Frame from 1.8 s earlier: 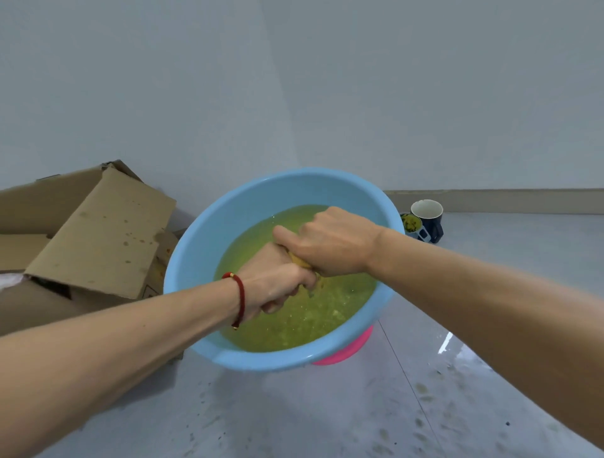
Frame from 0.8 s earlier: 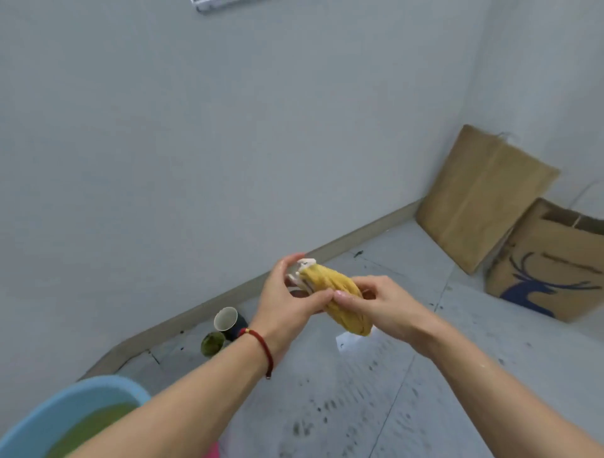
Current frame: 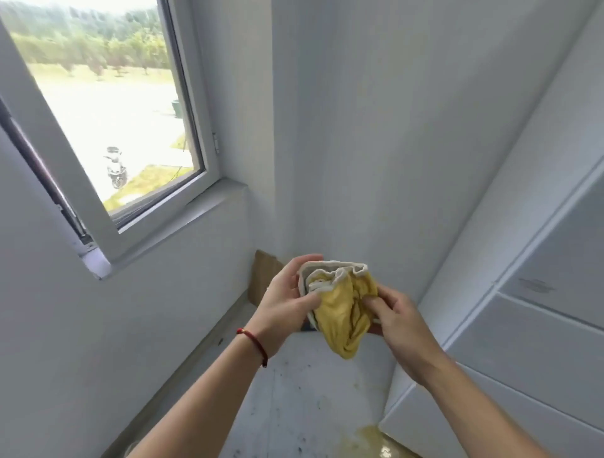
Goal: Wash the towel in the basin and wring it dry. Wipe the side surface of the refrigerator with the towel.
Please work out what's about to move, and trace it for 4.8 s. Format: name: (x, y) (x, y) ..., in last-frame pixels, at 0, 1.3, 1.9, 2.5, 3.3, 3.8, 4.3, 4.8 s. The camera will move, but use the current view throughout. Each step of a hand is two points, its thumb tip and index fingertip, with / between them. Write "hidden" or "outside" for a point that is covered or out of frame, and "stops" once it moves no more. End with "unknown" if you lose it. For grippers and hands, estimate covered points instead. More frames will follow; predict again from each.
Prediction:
yellow towel: (342, 307) outside outside outside hidden hidden outside outside
left hand: (319, 302)/(325, 263) outside outside outside unknown

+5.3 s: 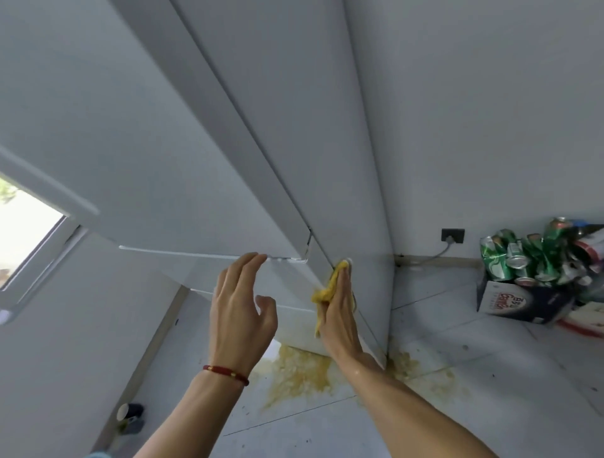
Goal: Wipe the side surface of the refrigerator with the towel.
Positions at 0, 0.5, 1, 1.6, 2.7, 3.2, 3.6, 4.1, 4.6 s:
yellow towel: (329, 291) (316, 265) (352, 320) (342, 308) (333, 326) (341, 331) (344, 330) (343, 325) (344, 323)
left hand: (258, 299)/(264, 258) (289, 299)/(293, 264) (307, 294)/(294, 269) (313, 330)/(313, 316) (312, 312)/(316, 315) (331, 322)/(324, 316) (329, 314)/(310, 316) (319, 313)/(302, 320) (313, 311)/(309, 321)
right hand: (318, 293)/(348, 262) (302, 278)/(329, 244) (343, 327)/(360, 305) (335, 312)/(353, 291) (343, 321)/(340, 313) (346, 318)/(344, 318) (348, 317)/(356, 305) (352, 309)/(351, 311) (357, 296)/(364, 303)

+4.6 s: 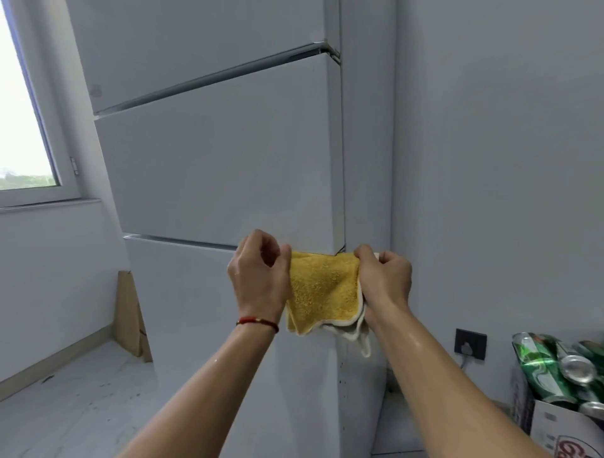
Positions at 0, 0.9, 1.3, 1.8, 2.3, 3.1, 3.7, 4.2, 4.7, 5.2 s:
yellow towel: (324, 291) (298, 290) (315, 294) (327, 318) (326, 280) (332, 405) (333, 454) outside (330, 383) (337, 291)
left hand: (284, 245)/(274, 253) (246, 251)/(239, 255) (259, 262)/(250, 270) (295, 285)/(285, 298) (296, 286)/(286, 294) (280, 438)/(289, 428) outside outside outside (271, 312)/(287, 302)
right hand: (356, 253)/(365, 264) (341, 250)/(351, 267) (348, 243)/(353, 260) (374, 270)/(374, 295) (316, 287)/(353, 256) (321, 410)/(354, 382) outside/(353, 433) outside (322, 388)/(356, 362) (358, 261)/(356, 263)

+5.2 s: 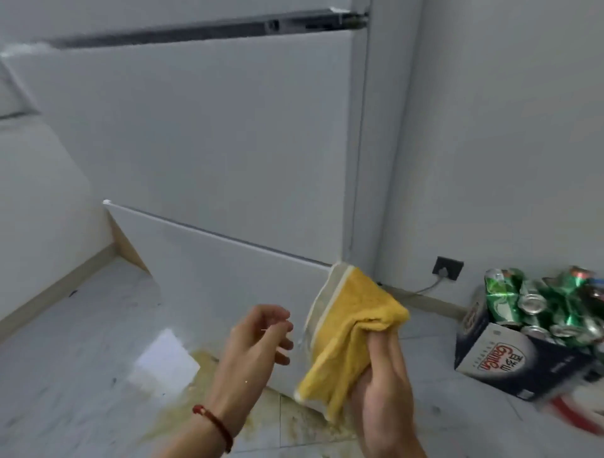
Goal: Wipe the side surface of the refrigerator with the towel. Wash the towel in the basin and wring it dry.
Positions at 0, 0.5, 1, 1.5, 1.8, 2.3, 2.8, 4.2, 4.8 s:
yellow towel: (347, 335) hidden hidden hidden outside outside outside outside outside
right hand: (371, 314)/(365, 291) outside unknown

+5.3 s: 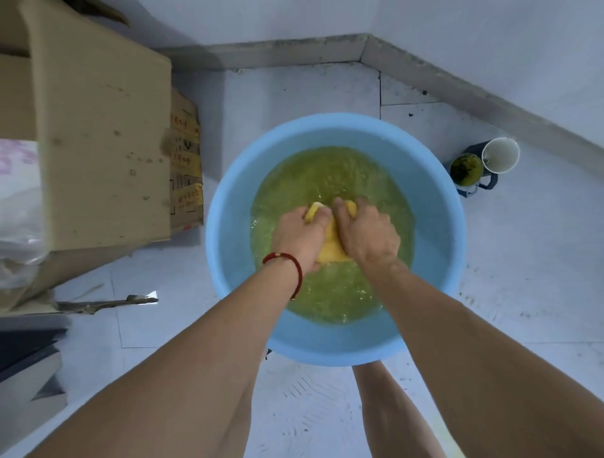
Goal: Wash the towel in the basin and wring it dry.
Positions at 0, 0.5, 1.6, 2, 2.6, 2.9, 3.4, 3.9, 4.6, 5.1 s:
yellow towel: (331, 234) (361, 240) (360, 263) (345, 272) (348, 287) (334, 278) (350, 299) (341, 297) (358, 288) hidden
left hand: (329, 208)/(328, 219) (376, 255)/(384, 233) (325, 238)/(342, 232) (331, 305)/(327, 302) (322, 263)/(331, 263) (308, 296)/(306, 293) (316, 266)/(334, 266) (321, 279)/(321, 282) (336, 306)/(339, 298) unknown
right hand: (339, 196)/(351, 209) (349, 260)/(366, 236) (335, 296)/(337, 293) (354, 270)/(354, 250) (315, 321)/(324, 315) (340, 285)/(335, 274) (358, 306)/(336, 289) (335, 330)/(338, 329) (372, 270)/(363, 244) unknown

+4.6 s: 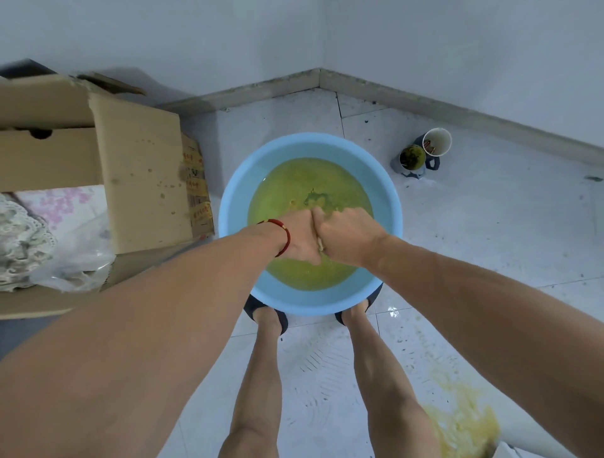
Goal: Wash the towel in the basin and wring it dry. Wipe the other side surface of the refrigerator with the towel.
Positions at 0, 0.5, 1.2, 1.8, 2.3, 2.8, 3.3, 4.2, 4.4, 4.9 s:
yellow towel: (320, 243) (290, 232) hidden hidden hidden hidden hidden hidden hidden hidden
left hand: (308, 257)/(306, 249) (249, 263)/(274, 181) unknown
right hand: (328, 230)/(321, 215) (302, 235)/(294, 214) unknown

